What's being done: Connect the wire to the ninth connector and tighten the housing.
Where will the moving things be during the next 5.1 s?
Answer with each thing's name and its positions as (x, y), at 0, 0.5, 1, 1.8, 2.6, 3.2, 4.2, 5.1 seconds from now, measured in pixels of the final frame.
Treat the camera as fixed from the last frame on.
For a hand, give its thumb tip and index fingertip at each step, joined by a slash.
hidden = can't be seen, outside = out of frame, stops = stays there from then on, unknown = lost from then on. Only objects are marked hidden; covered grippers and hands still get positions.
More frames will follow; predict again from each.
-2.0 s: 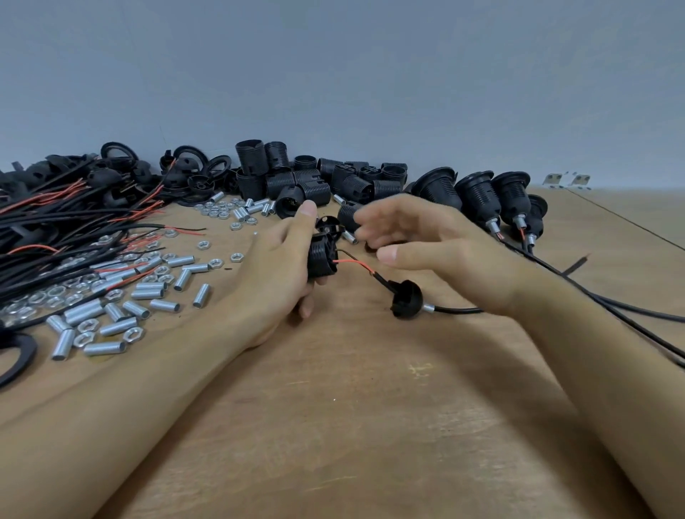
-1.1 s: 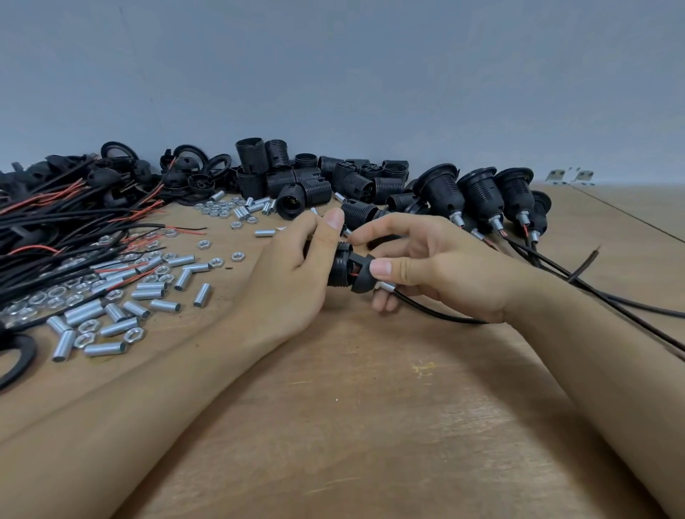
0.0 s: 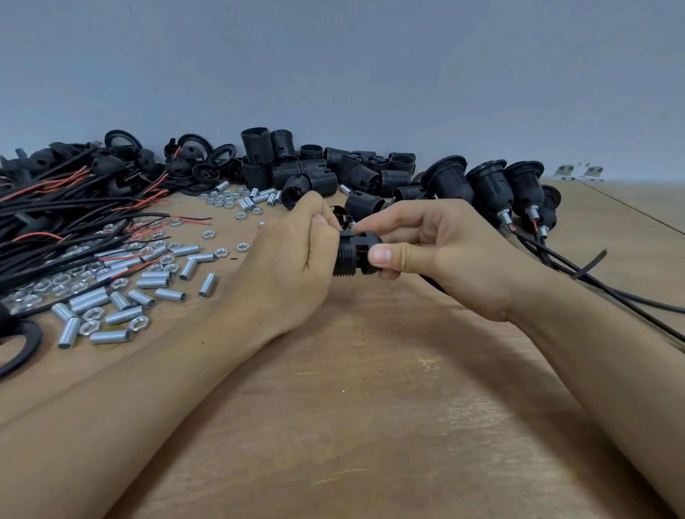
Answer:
black threaded socket body: (345, 255) (346, 261) (339, 259) (331, 253) (327, 249) (356, 212) (346, 226) (351, 227)
black socket cap with metal stem: (368, 251) (365, 259) (360, 260) (357, 256) (357, 247) (382, 220) (378, 233) (379, 235)
black cable with red lead: (432, 284) (411, 277) (391, 272) (586, 294) (574, 286) (625, 321) (640, 353) (622, 301)
black plastic shade ring: hidden hidden hidden hidden hidden (325, 210) (320, 226) (334, 220)
left hand: (320, 215)/(334, 238) (321, 192)/(337, 231) (326, 192)/(331, 233) (234, 204)/(230, 213) (219, 159)/(225, 155) (329, 214)/(321, 198) (320, 189)/(337, 224) (278, 172)/(299, 181)
right hand: (369, 256)/(355, 234) (362, 259)/(349, 232) (337, 285)/(326, 249) (345, 269)/(339, 254) (343, 267)/(333, 248) (369, 235)/(360, 210) (375, 242)/(358, 194) (363, 251)/(357, 218)

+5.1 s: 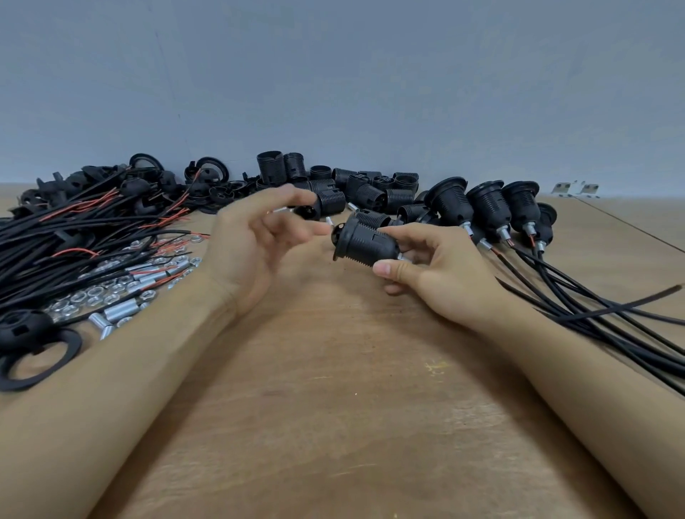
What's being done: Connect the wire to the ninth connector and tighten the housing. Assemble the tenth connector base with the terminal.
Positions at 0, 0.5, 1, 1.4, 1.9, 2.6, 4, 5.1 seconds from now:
black threaded socket body: (361, 243) (361, 251) (365, 251) (361, 255) (472, 173) (472, 165) (472, 175) (472, 175)
black socket cap with metal stem: (387, 250) (386, 256) (388, 255) (385, 259) (477, 191) hidden (476, 192) (476, 192)
black cable with red lead: (610, 310) (605, 309) (603, 304) (597, 302) (599, 301) (583, 310) (527, 290) (527, 290)
black plastic shade ring: (345, 237) (344, 248) (350, 247) (348, 253) (471, 158) stops
threaded metal tube: hidden hidden hidden hidden hidden hidden (315, 254) (371, 262)
left hand: (295, 194)/(314, 202) (289, 175)/(333, 194) (274, 168)/(320, 193) (339, 214)/(359, 222) (332, 225)/(340, 240) (306, 240)/(310, 246) (317, 255)/(318, 253) (229, 251)/(233, 253)
right hand: (372, 265)/(366, 235) (374, 270)/(363, 240) (376, 268)/(366, 241) (373, 273)/(361, 244) (475, 200)/(489, 187) (440, 196)/(433, 179) (365, 268)/(354, 266) (367, 266)/(364, 260)

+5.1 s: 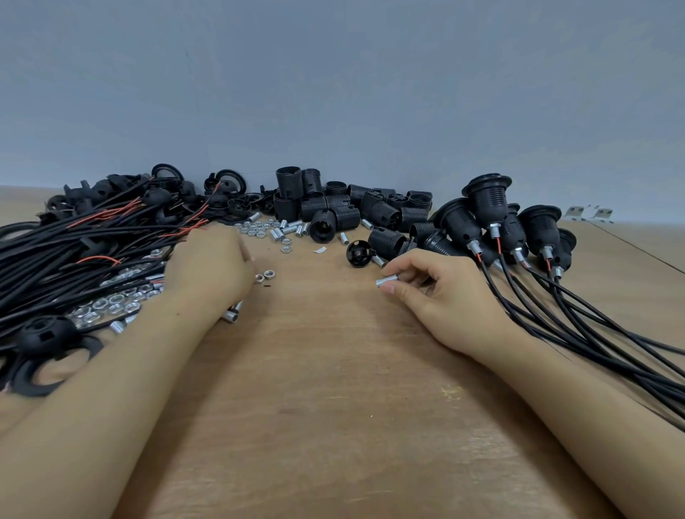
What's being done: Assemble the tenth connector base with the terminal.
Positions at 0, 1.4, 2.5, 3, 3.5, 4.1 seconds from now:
threaded metal tube: (386, 281) (388, 254) (392, 264) (397, 264) (394, 264) (396, 275)
small metal nut: hidden (376, 254) (386, 266) (393, 266) (392, 264) (395, 275)
left hand: (246, 264)/(250, 266) (377, 261)/(376, 253) (358, 279)/(375, 237) (362, 262)/(372, 219) (382, 290)/(384, 231) (327, 272)/(332, 271)
right hand: (382, 285)/(380, 279) (394, 258)/(393, 248) (399, 245)/(405, 272) (402, 241)/(414, 270) (402, 242)/(412, 272) (398, 258)/(403, 272)

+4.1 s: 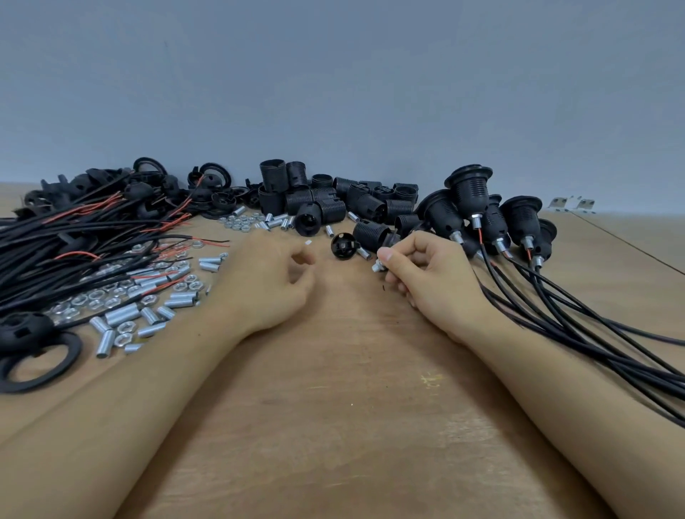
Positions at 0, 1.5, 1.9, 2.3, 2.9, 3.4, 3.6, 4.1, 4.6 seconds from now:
threaded metal tube: (379, 266) (381, 257) (376, 262) (381, 260) (370, 252) (370, 254) (372, 256) (360, 261) (383, 258)
small metal nut: (378, 266) (382, 258) (377, 262) (382, 260) (373, 252) (372, 254) (373, 256) (359, 261) (375, 259)
black socket cap with metal stem: (344, 246) (313, 235) stops
left hand: (311, 265)/(316, 263) (320, 243)/(321, 216) (199, 212)/(203, 215) (219, 207)/(221, 195) (354, 262)/(350, 241) (354, 241)/(367, 251) (353, 246)/(366, 242) (354, 225)/(362, 259) (359, 250)/(370, 244)
right hand: (381, 250)/(386, 264) (389, 248)/(386, 249) (383, 253)/(380, 256) (387, 253)/(383, 255) (381, 253)/(381, 246) (381, 255)/(371, 246) (383, 256)/(373, 246) (373, 257)/(365, 249) (386, 232)/(383, 276)

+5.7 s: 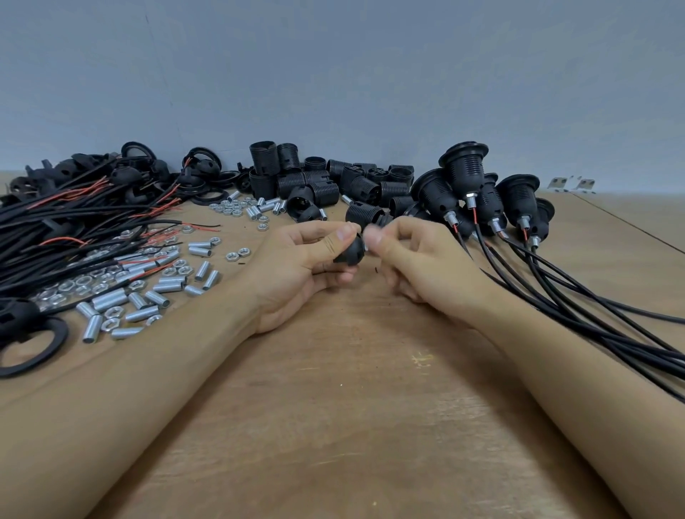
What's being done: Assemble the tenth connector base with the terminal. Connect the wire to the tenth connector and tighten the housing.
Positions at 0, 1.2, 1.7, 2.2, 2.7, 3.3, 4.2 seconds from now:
threaded metal tube: hidden (376, 247) (376, 247) (399, 222) hidden hidden hidden
black domed socket cap: (351, 249) (361, 247) (361, 248) (389, 200) (438, 164) (352, 235) (303, 208)
black cable with red lead: hidden hidden hidden (345, 242) (416, 243) (445, 326) (463, 328)
left hand: (348, 231)/(363, 234) (261, 211)/(265, 207) (132, 218)/(140, 216) (330, 221)/(333, 215) (388, 286)/(421, 283) (367, 253)/(364, 212) (292, 186)/(309, 204)
right hand: (373, 212)/(378, 266) (371, 224)/(386, 270) (369, 225)/(381, 271) (403, 191)/(395, 233) (455, 165)/(437, 193) (370, 222)/(371, 253) (368, 243)/(366, 258)

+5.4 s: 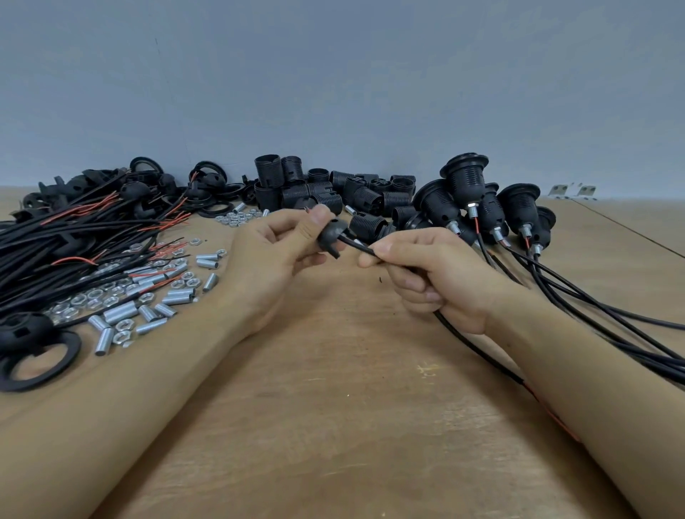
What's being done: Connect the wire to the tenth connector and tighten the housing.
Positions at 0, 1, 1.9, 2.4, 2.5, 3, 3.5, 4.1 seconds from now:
threaded metal tube: hidden (358, 203) (444, 300) hidden hidden hidden hidden hidden
black domed socket cap: (332, 237) (377, 194) (435, 284) hidden hidden hidden hidden hidden
black cable with red lead: (455, 332) (331, 211) (458, 324) (483, 347) (483, 348) (481, 351) (472, 353) (468, 352)
black threaded socket body: (303, 211) (303, 211) (303, 211) (304, 193) (302, 191) (300, 243) (330, 260) (349, 284)
left hand: (323, 207)/(340, 220) (279, 196)/(292, 214) (303, 218)/(307, 216) (306, 202)/(294, 203) (305, 200)/(293, 194) (282, 211)/(297, 234) (333, 207)/(346, 245) (362, 236)/(366, 254)
right hand: (374, 248)/(361, 268) (395, 226)/(384, 198) (408, 228)/(393, 223) (402, 230)/(384, 216) (405, 234)/(387, 225) (394, 231)/(389, 227) (371, 244)/(376, 250) (380, 244)/(391, 254)

